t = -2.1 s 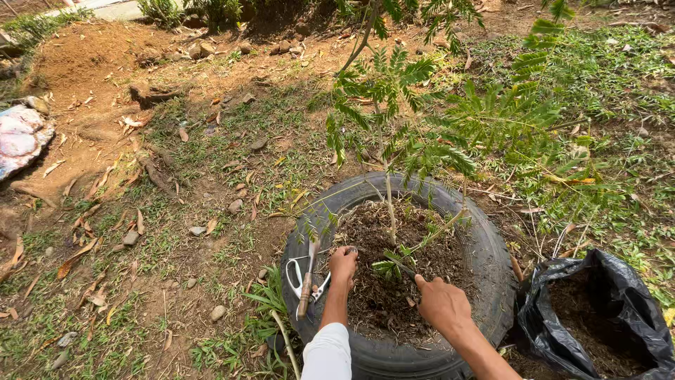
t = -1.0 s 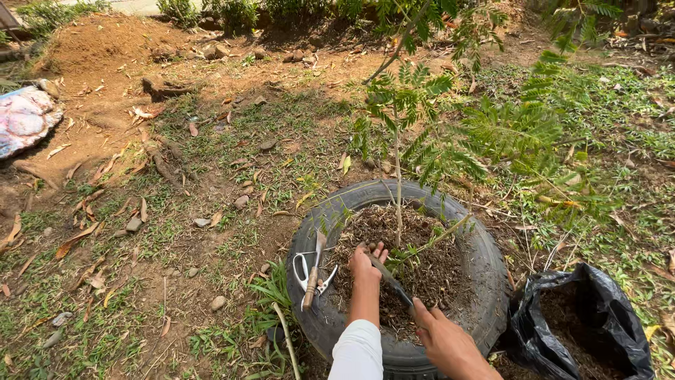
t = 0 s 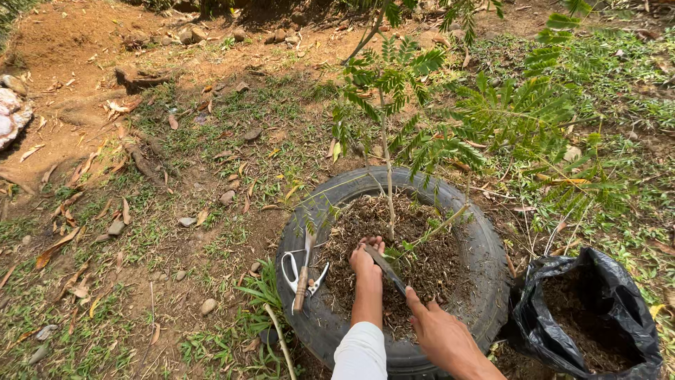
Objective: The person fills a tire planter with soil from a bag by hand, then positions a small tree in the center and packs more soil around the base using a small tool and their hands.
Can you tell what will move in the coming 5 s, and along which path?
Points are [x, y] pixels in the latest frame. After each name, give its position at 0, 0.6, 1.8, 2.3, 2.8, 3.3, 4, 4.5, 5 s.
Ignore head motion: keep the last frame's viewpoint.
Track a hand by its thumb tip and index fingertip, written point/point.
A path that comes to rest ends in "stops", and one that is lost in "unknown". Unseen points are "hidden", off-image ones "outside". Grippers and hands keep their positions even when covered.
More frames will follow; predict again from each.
metal trowel with wooden handle: [393, 278] [388, 279] [398, 273] [403, 281] [403, 270] [404, 276] [400, 280] [405, 270] [403, 276]
left hand: [362, 245]/[366, 239] [352, 244]/[357, 238] [364, 236]/[371, 230] [360, 241]/[366, 236] [367, 237]/[376, 231] [363, 237]/[370, 231] [358, 238]/[366, 233] [374, 232]/[379, 224] [367, 237]/[374, 227]
right hand: [415, 319]/[412, 289] [409, 320]/[405, 290] [414, 310]/[414, 279] [421, 320]/[419, 290] [419, 306]/[420, 281] [422, 312]/[421, 286] [421, 319]/[417, 289] [417, 299]/[419, 274] [418, 306]/[419, 279]

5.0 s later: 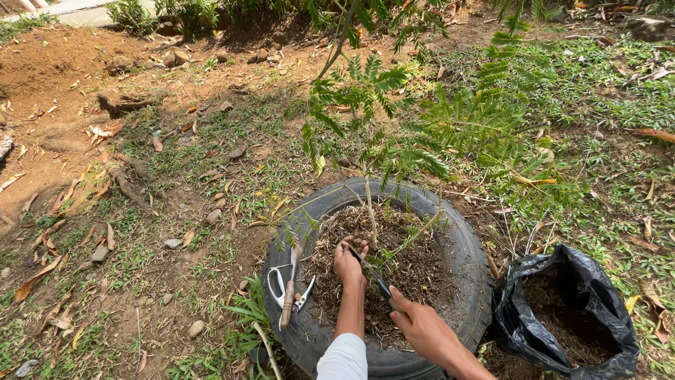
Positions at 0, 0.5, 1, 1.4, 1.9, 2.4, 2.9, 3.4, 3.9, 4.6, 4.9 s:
metal trowel with wooden handle: [380, 284] [384, 271] [397, 277] [394, 289] [379, 295] [381, 289] [381, 296] [375, 291] [372, 298] [373, 294] [371, 293]
right hand: [394, 312]/[395, 286] [397, 297]/[397, 279] [407, 302]/[415, 285] [411, 319]/[411, 294] [397, 339]/[396, 305] [391, 321]/[394, 294] [396, 328]/[397, 300] [389, 322]/[391, 298] [390, 331]/[389, 302] stops

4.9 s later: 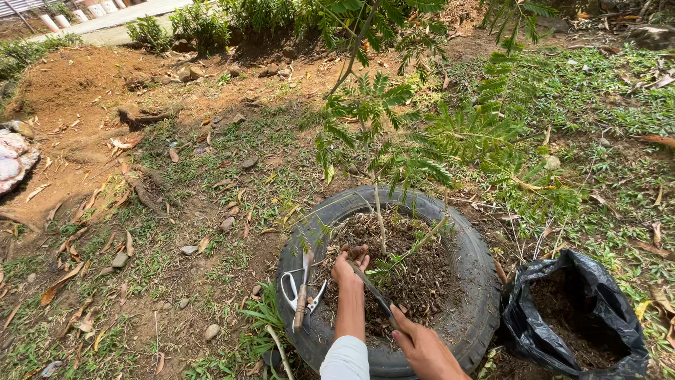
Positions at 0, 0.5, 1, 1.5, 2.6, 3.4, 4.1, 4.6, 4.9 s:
metal trowel with wooden handle: [380, 298] [381, 294] [380, 303] [385, 295] [386, 290] [391, 278] [382, 295] [382, 275] [367, 277]
left hand: [344, 253]/[348, 245] [346, 248]/[350, 240] [339, 257]/[345, 250] [351, 252]/[358, 244] [352, 246]/[359, 239] [357, 254]/[357, 251] [352, 264]/[357, 261] [339, 274]/[341, 269] [347, 280]/[347, 275]
right hand: [394, 332]/[395, 308] [390, 318]/[392, 295] [396, 336]/[396, 312] [400, 320]/[397, 305] [399, 316]/[396, 300] [410, 298]/[410, 299] [393, 307]/[389, 299] [387, 285]/[387, 279] [368, 282]/[372, 288]

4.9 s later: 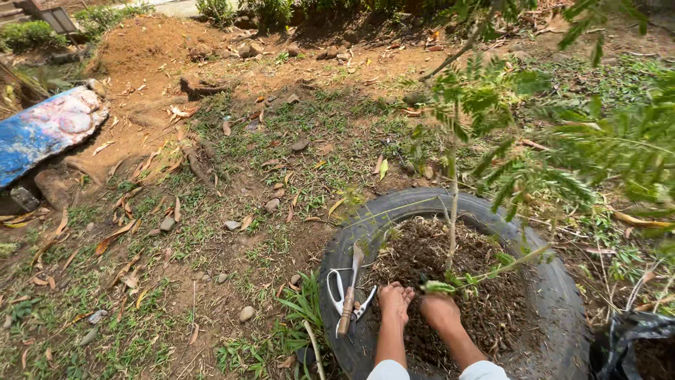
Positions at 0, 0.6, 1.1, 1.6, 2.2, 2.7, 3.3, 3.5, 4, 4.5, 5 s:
metal trowel with wooden handle: [424, 285] [461, 297] [460, 315] [463, 311] [461, 312] [459, 314] [456, 310] [457, 308] [459, 313] stops
left hand: [401, 283]/[401, 278] [400, 272]/[403, 265] [402, 264]/[403, 257] [424, 275]/[437, 273] [401, 260]/[413, 257] [399, 257]/[410, 253] [409, 254]/[420, 250] [412, 253]/[421, 248] [403, 258]/[414, 252] [407, 257]/[420, 253] [411, 259]/[423, 254]
right hand: [425, 291]/[428, 298] [466, 306]/[462, 298] [489, 358]/[484, 327] [482, 353]/[484, 320] [485, 355]/[481, 324] [477, 357]/[475, 321] [463, 343]/[468, 314] [473, 342]/[466, 320] [478, 353]/[476, 321] [476, 349]/[475, 321] [471, 346]/[472, 316]

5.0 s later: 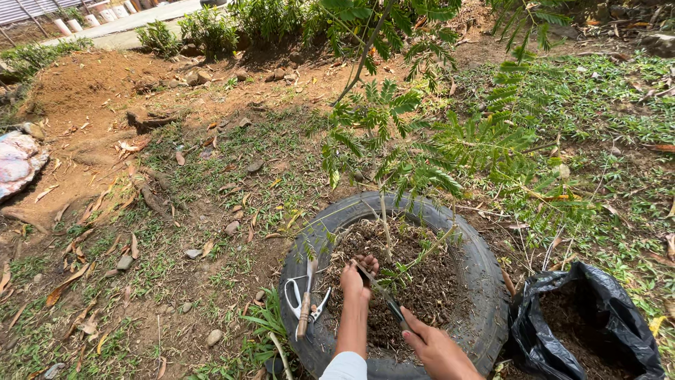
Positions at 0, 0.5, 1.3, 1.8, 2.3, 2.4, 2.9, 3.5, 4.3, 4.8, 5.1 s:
metal trowel with wooden handle: [390, 303] [390, 304] [393, 301] [400, 300] [400, 295] [401, 295] [399, 295] [397, 298] [395, 301] stops
left hand: [353, 264]/[362, 257] [355, 260]/[365, 256] [357, 263]/[364, 259] [363, 261]/[372, 259] [366, 266]/[368, 262] [367, 268]/[368, 262] [363, 265]/[363, 263] stops
right hand: [401, 329]/[402, 303] [401, 333]/[400, 313] [407, 328]/[405, 307] [416, 314]/[407, 301] [409, 322]/[412, 303] [411, 321]/[414, 303] [411, 325]/[416, 305] [411, 327]/[411, 305] [414, 334]/[414, 313] [407, 319]/[400, 308] [407, 332]/[406, 310]

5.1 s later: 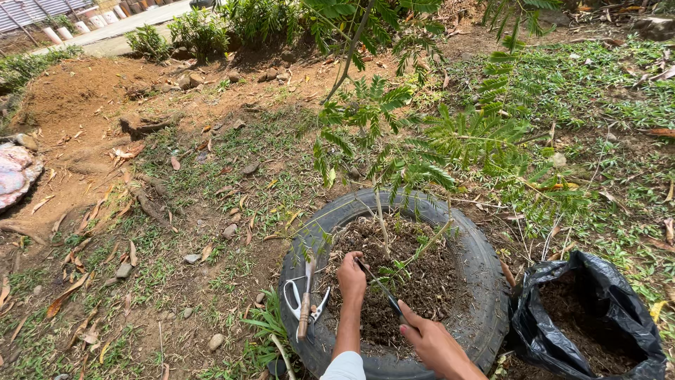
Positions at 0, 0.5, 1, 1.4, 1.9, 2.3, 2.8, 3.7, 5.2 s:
metal trowel with wooden handle: [391, 301] [406, 283] [452, 284] [628, 319] [652, 367] [601, 365] [587, 357] [577, 302] [409, 256]
left hand: [356, 261]/[361, 254] [367, 260]/[363, 250] [396, 288]/[396, 281] [517, 315]/[518, 313] [590, 346]/[577, 296] [581, 351]/[570, 292] [590, 345]/[570, 307] [560, 265]/[548, 244] [368, 269]/[366, 252]
right hand: [405, 328]/[404, 306] [417, 310]/[419, 289] [474, 309]/[468, 281] [671, 348]/[657, 333] outside [616, 378]/[611, 367] [591, 371]/[588, 359] [582, 325]/[582, 305] [421, 262]/[415, 257]

